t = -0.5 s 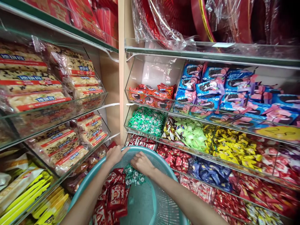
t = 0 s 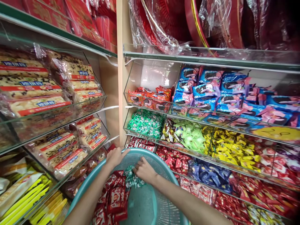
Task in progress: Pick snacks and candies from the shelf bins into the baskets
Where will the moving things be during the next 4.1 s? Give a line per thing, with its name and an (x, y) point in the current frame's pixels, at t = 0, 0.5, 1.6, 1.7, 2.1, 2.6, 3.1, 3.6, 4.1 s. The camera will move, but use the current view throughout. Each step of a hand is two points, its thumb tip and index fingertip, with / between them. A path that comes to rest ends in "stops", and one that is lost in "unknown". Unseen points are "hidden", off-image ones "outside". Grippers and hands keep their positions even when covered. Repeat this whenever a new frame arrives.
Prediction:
teal plastic basket: (133, 199) (133, 195) stops
green wrapped candy: hidden hidden (140, 127) (141, 144) (142, 169) (141, 165) hidden hidden hidden
right hand: (136, 173)/(137, 173) (132, 127)/(134, 128) (136, 127)/(136, 130) (136, 142)/(136, 146) (139, 164)/(140, 168) (139, 161)/(140, 168) (151, 131)/(152, 133) (154, 131)/(153, 131) (150, 125)/(150, 127)

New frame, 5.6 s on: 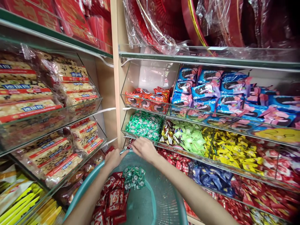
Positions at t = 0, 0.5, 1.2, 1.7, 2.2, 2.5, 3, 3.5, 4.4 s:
green wrapped candy: hidden hidden (134, 125) (130, 167) (131, 171) (130, 174) hidden hidden hidden
right hand: (132, 146)/(134, 147) (131, 128)/(133, 128) (131, 122)/(132, 125) (127, 164)/(129, 165) (129, 169)/(132, 171) (127, 172)/(131, 171) (148, 134)/(150, 136) (151, 136)/(152, 137) (148, 133)/(151, 135)

